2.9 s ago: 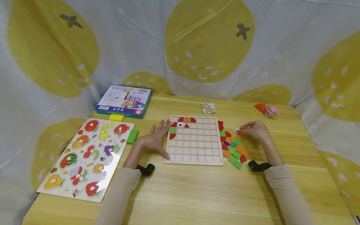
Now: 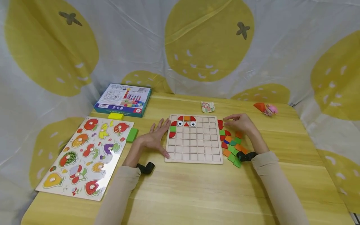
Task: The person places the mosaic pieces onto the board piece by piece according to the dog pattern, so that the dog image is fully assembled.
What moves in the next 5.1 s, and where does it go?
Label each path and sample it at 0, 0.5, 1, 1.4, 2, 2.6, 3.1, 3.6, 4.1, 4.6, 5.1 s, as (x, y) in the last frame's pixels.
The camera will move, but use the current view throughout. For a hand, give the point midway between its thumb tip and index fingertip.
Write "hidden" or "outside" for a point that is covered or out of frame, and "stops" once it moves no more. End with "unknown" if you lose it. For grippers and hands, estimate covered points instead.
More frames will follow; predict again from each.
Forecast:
red quarter-circle tile: (220, 122) (223, 121) (227, 121) (225, 123) (227, 123) (220, 120) (200, 124) stops
right hand: (221, 122) (222, 118) (224, 123) (223, 125) (225, 124) (217, 121) (197, 126) (196, 125) (223, 127) (235, 141) (235, 141)

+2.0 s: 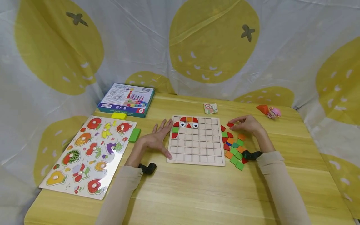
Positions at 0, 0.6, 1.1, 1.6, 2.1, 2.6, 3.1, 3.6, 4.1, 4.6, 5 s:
red quarter-circle tile: (230, 124) (223, 122) (203, 125) stops
green square tile: (240, 142) (240, 142) (240, 142) (240, 142) (240, 142) (240, 142) (240, 142) (220, 131) (203, 132) stops
right hand: (227, 125) (219, 123) (199, 127) (198, 126) (225, 128) (238, 143) (237, 143) (218, 132) (200, 132) (203, 128) (230, 135)

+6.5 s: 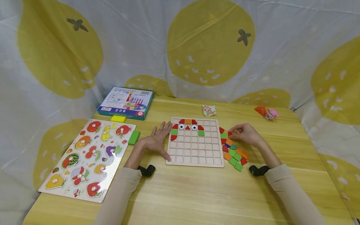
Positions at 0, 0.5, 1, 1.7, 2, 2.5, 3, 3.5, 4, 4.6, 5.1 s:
red quarter-circle tile: (230, 134) (199, 130) (194, 133) stops
red quarter-circle tile: (222, 131) (222, 131) (222, 131) (222, 131) (222, 129) (222, 129) (227, 126) (228, 130) (225, 125) (182, 132) (181, 132)
right hand: (226, 135) (195, 130) (190, 134) (217, 126) (220, 129) (219, 129) (224, 128) (225, 131) (221, 127) (178, 133) (177, 133)

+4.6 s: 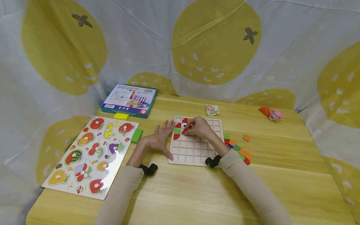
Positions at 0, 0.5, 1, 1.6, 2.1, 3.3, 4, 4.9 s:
red quarter-circle tile: (227, 141) (227, 141) (227, 141) (227, 141) (232, 136) (235, 134) (192, 137) (184, 137)
right hand: (181, 132) (180, 132) (211, 130) (227, 140) (228, 137) (233, 134) (190, 139) (182, 138)

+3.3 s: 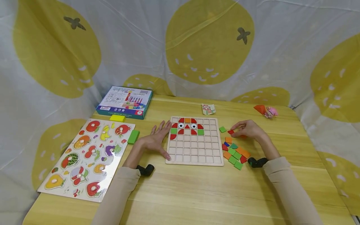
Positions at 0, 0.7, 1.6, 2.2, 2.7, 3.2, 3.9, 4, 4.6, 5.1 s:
red quarter-circle tile: (231, 132) (188, 137) (180, 136) stops
red quarter-circle tile: (225, 148) (225, 148) (225, 148) (225, 148) (225, 148) (224, 147) (230, 141) (229, 141) (228, 139) (209, 138)
right hand: (229, 132) (186, 138) (178, 137) (216, 131) (230, 144) (220, 148) (225, 143) (225, 143) (222, 140) (205, 139)

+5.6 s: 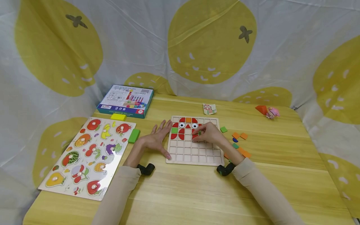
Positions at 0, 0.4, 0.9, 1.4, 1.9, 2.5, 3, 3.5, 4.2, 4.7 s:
orange square tile: (244, 136) (244, 136) (244, 136) (244, 135) (243, 133) (192, 136) (189, 136) stops
right hand: (189, 138) (190, 137) (203, 130) (240, 135) (241, 134) (190, 137) (185, 136) (191, 134) (233, 148) (227, 147)

